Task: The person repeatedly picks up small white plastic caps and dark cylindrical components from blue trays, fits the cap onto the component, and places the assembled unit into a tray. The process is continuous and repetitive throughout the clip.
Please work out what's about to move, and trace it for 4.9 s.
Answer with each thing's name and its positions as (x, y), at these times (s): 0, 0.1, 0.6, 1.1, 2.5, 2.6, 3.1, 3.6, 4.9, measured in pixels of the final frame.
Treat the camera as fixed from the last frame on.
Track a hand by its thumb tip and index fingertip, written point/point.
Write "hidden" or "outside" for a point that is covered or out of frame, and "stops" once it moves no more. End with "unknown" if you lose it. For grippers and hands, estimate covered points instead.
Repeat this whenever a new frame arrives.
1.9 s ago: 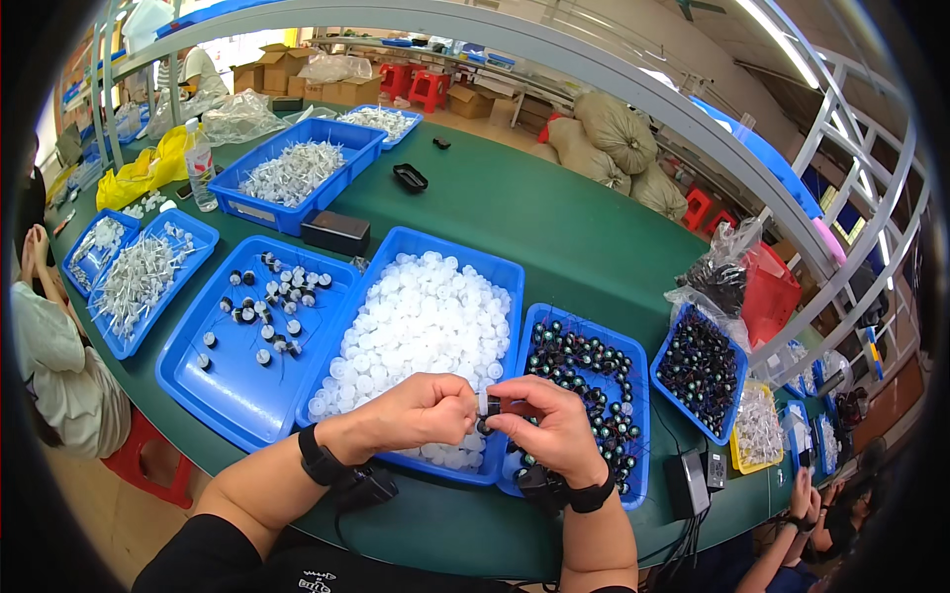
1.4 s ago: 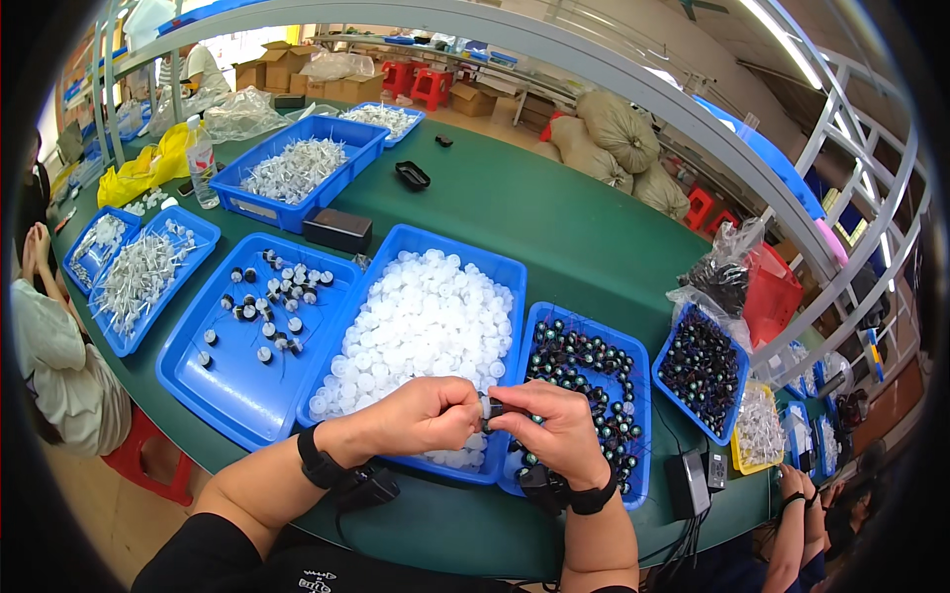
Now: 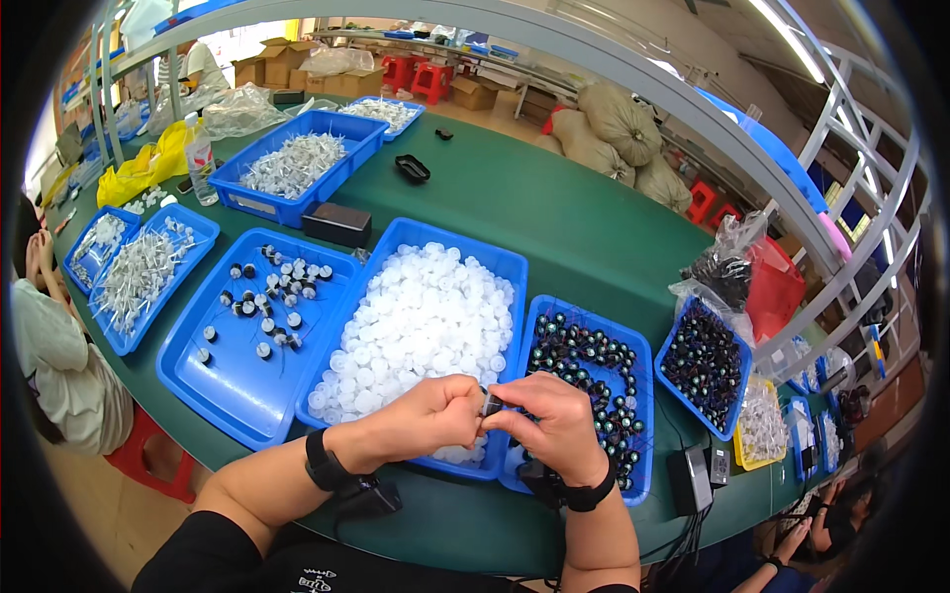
white plastic cap: (484, 402) (484, 395) (492, 387) (496, 387) (488, 400) (489, 403) (488, 401) (485, 397) (491, 391)
left hand: (479, 410)/(472, 421) (473, 409)/(469, 414) (476, 414)/(492, 373) (463, 392)/(476, 361) (479, 410)/(481, 421) (479, 416)/(477, 426) (477, 419)/(469, 425) (474, 409)/(470, 419) (482, 411)/(474, 407)
right hand: (486, 414)/(495, 390) (485, 405)/(490, 389) (510, 369)/(487, 399) (507, 387)/(495, 381) (497, 414)/(498, 384) (496, 416)/(498, 386) (493, 418)/(493, 384) (500, 409)/(495, 377) (498, 405)/(495, 368)

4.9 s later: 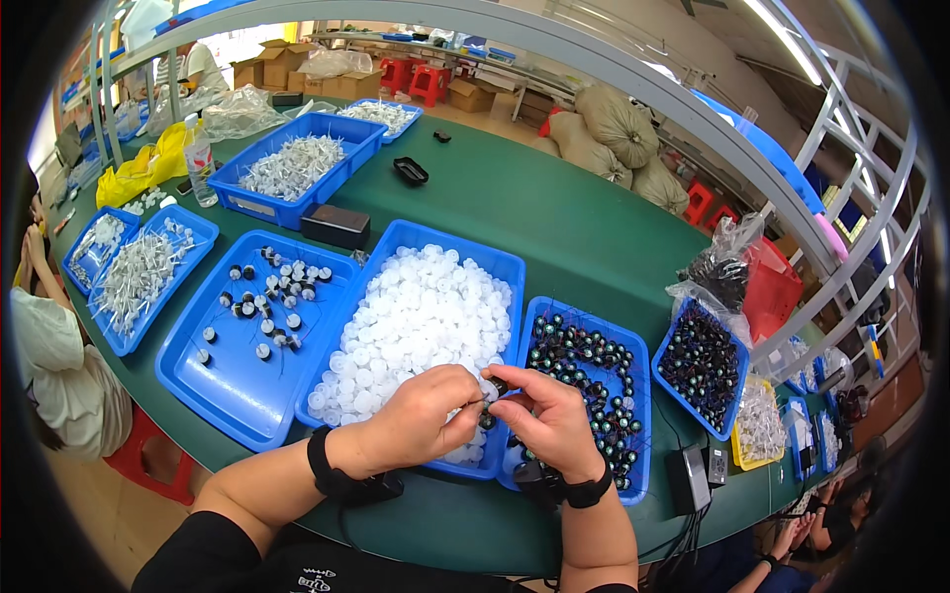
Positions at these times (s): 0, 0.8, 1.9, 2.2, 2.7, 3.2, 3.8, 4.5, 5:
white plastic cap: (488, 391) (484, 393) (490, 391) (487, 389) (397, 332) hidden hidden hidden hidden
dark cylindrical component with wire: (497, 388) (495, 396) (493, 397) (487, 396) (403, 338) hidden hidden hidden hidden
dark cylindrical component with wire: (478, 395) (478, 395) (478, 395) (478, 395) (478, 395) (474, 403) (480, 383) (505, 395) hidden
left hand: (479, 410)/(471, 407) (474, 410)/(469, 412) (479, 424)/(475, 406) (483, 415)/(483, 388) (394, 350)/(389, 327) (417, 393)/(419, 384) (448, 373)/(453, 365) (496, 397)/(512, 392) (497, 380)/(502, 379)
right hand: (495, 405)/(492, 369) (497, 405)/(492, 379) (501, 386)/(488, 370) (504, 378)/(482, 368) (518, 380)/(515, 364) (477, 414)/(489, 395) (484, 401)/(493, 382) (521, 394)/(517, 374) (561, 369)/(547, 363)

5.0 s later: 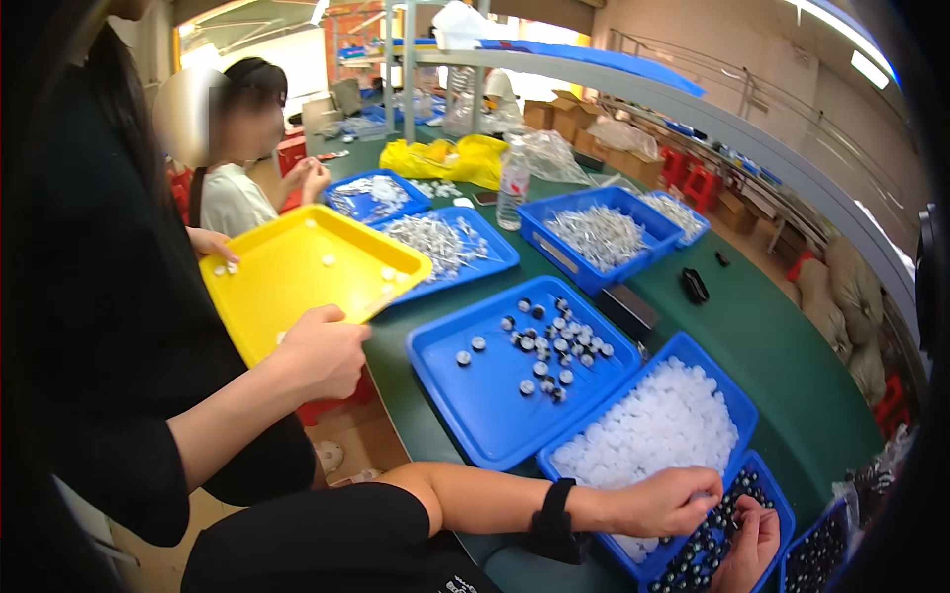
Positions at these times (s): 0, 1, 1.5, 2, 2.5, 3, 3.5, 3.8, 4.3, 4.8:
white plastic cap: hidden hidden hidden hidden (693, 492) (684, 497) (680, 503) stops
left hand: (705, 503)/(707, 504) (689, 489)/(707, 477) (703, 502)/(717, 501) (689, 495)/(718, 469) (684, 498)/(704, 490) (676, 508)/(699, 494) (671, 516)/(689, 503) (672, 512)/(697, 492) (666, 516)/(694, 501) (670, 518)/(692, 504)
right hand: (745, 515)/(739, 506) (747, 520)/(744, 518) (738, 517)/(738, 510) (734, 519)/(735, 511) (716, 513)/(724, 503) (701, 516)/(704, 514) (702, 520)/(705, 519) stops

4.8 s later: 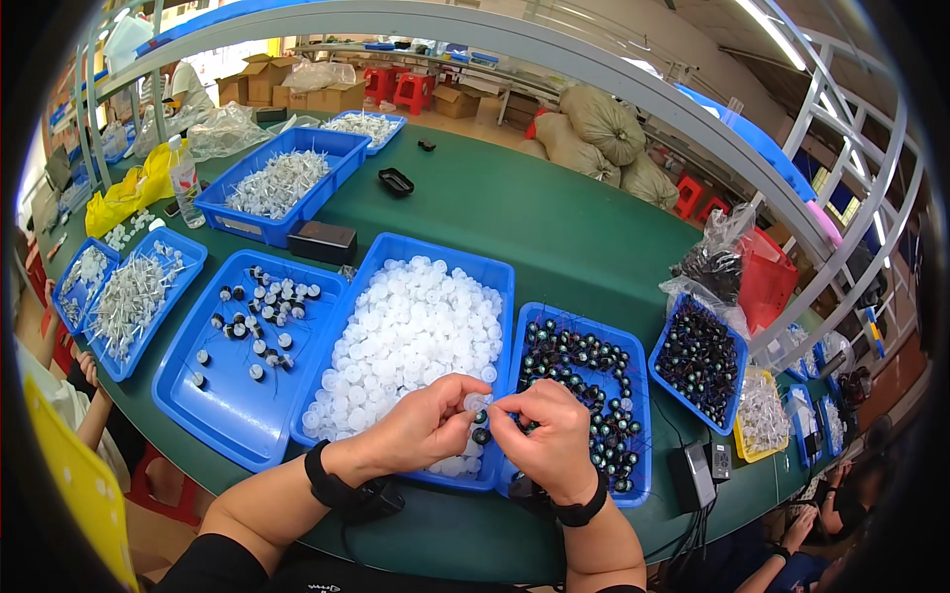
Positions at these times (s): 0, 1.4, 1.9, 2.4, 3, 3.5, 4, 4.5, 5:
white plastic cap: (475, 403) (475, 404) (491, 404) (499, 404) (490, 415) (494, 410) (495, 406) (491, 407) (478, 409)
left hand: (468, 421)/(485, 394) (469, 420)/(480, 393) (488, 420)/(494, 398) (492, 420)/(498, 397) (483, 427)/(491, 409) (488, 427)/(494, 406) (489, 424)/(494, 403) (483, 426)/(494, 399) (473, 426)/(483, 398)

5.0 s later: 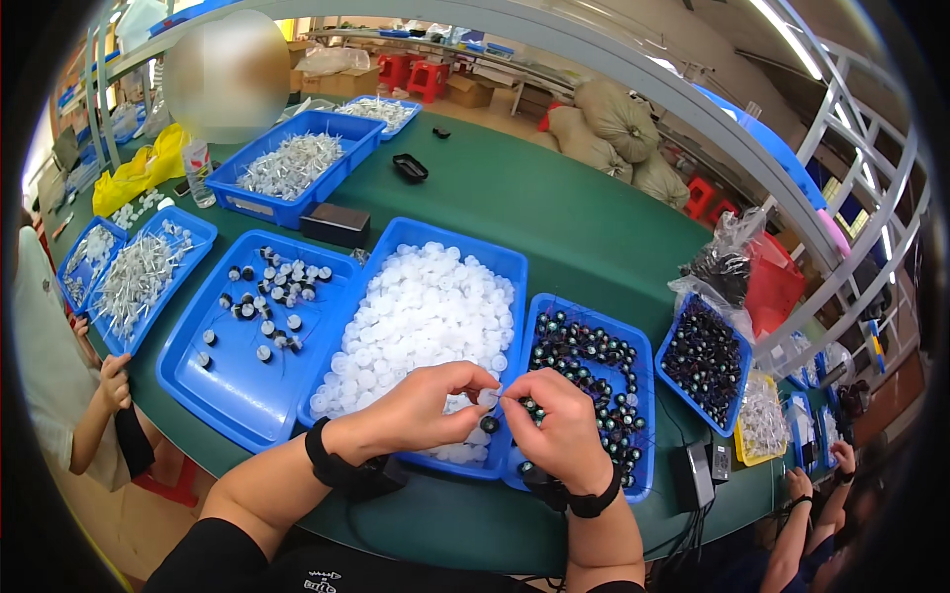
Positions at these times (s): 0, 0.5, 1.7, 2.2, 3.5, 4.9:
left hand: (482, 414)/(493, 387) (477, 415)/(492, 391) (479, 413)/(494, 389) (478, 415)/(496, 391) (469, 402)/(475, 393) (476, 417)/(471, 429)
right hand: (509, 402)/(512, 397) (507, 405)/(512, 403) (506, 403)/(508, 398) (500, 404)/(504, 401) (497, 411)/(503, 389) (493, 425)/(494, 393)

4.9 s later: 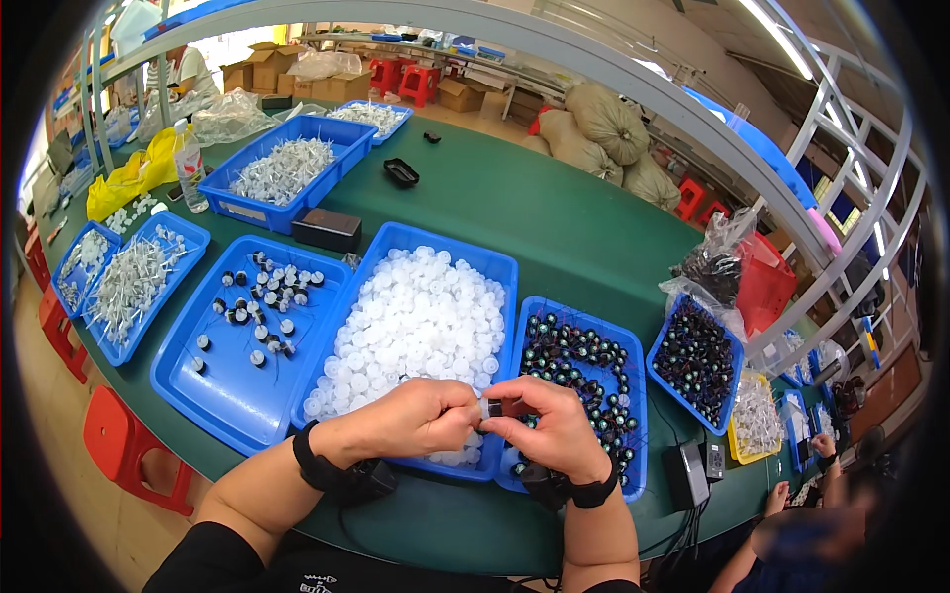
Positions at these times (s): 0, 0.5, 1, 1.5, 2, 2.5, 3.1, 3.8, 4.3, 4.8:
white plastic cap: (484, 408) (486, 409) (487, 409) (486, 411) (486, 407) (486, 400) (483, 399) (405, 334) hidden hidden
dark cylindrical component with wire: (496, 408) (498, 410) (499, 410) (498, 411) (497, 407) (495, 400) (479, 405) (411, 340) hidden hidden
dark cylindrical component with wire: (479, 405) (479, 405) (479, 405) (479, 405) (479, 405) (479, 405) (479, 405) (479, 405) (479, 405) (464, 391)
left hand: (468, 419)/(463, 431) (476, 416)/(467, 434) (476, 425)/(463, 434) (476, 423)/(471, 434) (478, 423)/(470, 425) (474, 422)/(477, 422) (481, 420)/(479, 393) (405, 353)/(396, 330) (416, 395)/(425, 386) (464, 403)/(473, 383)
right hand: (485, 426)/(486, 395) (495, 423)/(494, 394) (496, 421)/(495, 394) (494, 421)/(493, 395) (491, 424)/(492, 394) (489, 412)/(491, 386) (484, 392)/(469, 372) (552, 372)/(548, 348) (489, 403)/(484, 387) (492, 388)/(505, 359)

